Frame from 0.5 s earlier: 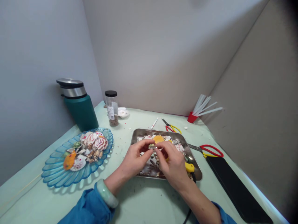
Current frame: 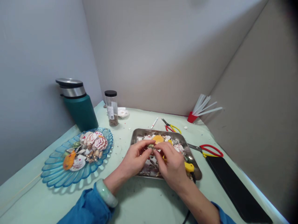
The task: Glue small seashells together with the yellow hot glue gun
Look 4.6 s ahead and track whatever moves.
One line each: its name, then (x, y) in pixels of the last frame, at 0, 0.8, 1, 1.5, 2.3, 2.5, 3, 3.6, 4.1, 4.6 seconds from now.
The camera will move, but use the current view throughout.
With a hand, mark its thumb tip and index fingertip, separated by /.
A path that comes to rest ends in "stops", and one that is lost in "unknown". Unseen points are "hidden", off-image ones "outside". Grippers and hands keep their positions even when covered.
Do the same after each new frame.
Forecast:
yellow hot glue gun: (188, 167) (188, 167) (188, 167) (171, 156) (177, 150) (174, 154) (171, 157) stops
small seashell cluster: (151, 146) (150, 147) (151, 146) (149, 143) (148, 141) (148, 141) (147, 141) stops
left hand: (153, 148)/(156, 142) (153, 148)/(155, 144) (152, 147)/(154, 141) (151, 146)/(152, 137) (151, 144)/(152, 137) (150, 143)/(151, 136) (148, 143)/(149, 135) (148, 144)/(148, 136) (147, 145)/(148, 137) (147, 142)/(145, 135)
right hand: (157, 151)/(154, 151) (155, 150)/(155, 152) (155, 149)/(157, 151) (175, 163)/(175, 156) (168, 159)/(164, 154) (167, 163)/(163, 158) (165, 166)/(171, 169) (164, 166)/(166, 165) stops

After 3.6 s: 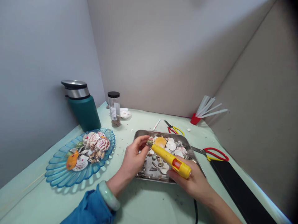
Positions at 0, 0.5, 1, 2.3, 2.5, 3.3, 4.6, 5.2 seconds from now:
yellow hot glue gun: (172, 161) (172, 161) (171, 160) (171, 163) (171, 163) (173, 162) (173, 156) (171, 149)
right hand: (167, 169)/(168, 168) (167, 169)/(168, 168) (166, 169)/(167, 168) (167, 171)/(167, 169) (167, 171)/(167, 169) (167, 170)/(168, 167) (174, 162)/(172, 153) (164, 158)/(165, 158)

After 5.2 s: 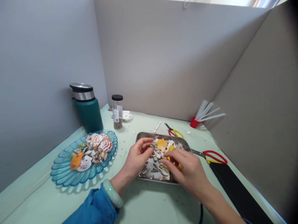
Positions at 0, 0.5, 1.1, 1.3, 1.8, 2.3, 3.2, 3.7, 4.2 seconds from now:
small seashell cluster: (153, 146) (158, 150) (160, 151) (160, 151) (160, 152) (160, 154) (160, 155) stops
left hand: (156, 148)/(154, 141) (161, 152)/(158, 144) (163, 155)/(161, 147) (163, 155)/(161, 147) (163, 154)/(163, 149) (163, 154)/(163, 150) (164, 156)/(163, 148) (163, 155)/(163, 150) (162, 155)/(164, 151)
right hand: (166, 159)/(167, 159) (161, 156)/(159, 159) (162, 154)/(165, 164) (163, 154)/(166, 165) (161, 155)/(168, 165) (160, 156)/(166, 166) (162, 160)/(157, 151) (161, 161)/(158, 154) (161, 162)/(158, 155)

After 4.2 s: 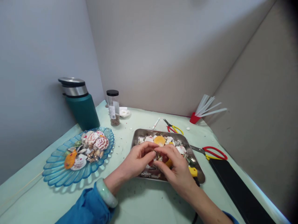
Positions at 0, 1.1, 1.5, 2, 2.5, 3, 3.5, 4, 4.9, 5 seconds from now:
left hand: (159, 153)/(161, 148) (160, 153)/(160, 148) (160, 151)/(160, 147) (159, 152)/(159, 146) (160, 153)/(159, 147) (160, 154)/(159, 148) (159, 149)/(158, 145) (156, 146)/(157, 150) (157, 148)/(156, 155) (158, 149)/(157, 154)
right hand: (158, 160)/(155, 153) (157, 160)/(155, 150) (159, 157)/(155, 147) (160, 157)/(157, 147) (159, 158)/(156, 149) (159, 157)/(158, 150) (158, 159)/(158, 148) (160, 158)/(159, 153) (158, 161)/(159, 158) (158, 161)/(159, 158)

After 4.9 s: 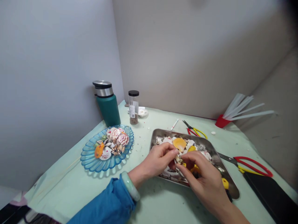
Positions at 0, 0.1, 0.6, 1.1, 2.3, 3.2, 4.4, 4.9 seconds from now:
small seashell cluster: (179, 159) (178, 159) (180, 158) (182, 157) (181, 155) (181, 154) (180, 152) (172, 148)
left hand: (179, 150)/(178, 157) (180, 151)/(179, 156) (181, 151)/(179, 154) (182, 152)/(182, 151) (181, 154)/(181, 150) (180, 155)/(182, 149) (183, 156)/(179, 150) (175, 151)/(176, 145)
right hand: (180, 164)/(181, 161) (180, 163)/(181, 161) (180, 162)/(183, 157) (182, 161)/(182, 153) (184, 161)/(180, 151) (184, 159)/(180, 150) (183, 158)/(176, 148) (204, 176)/(199, 164)

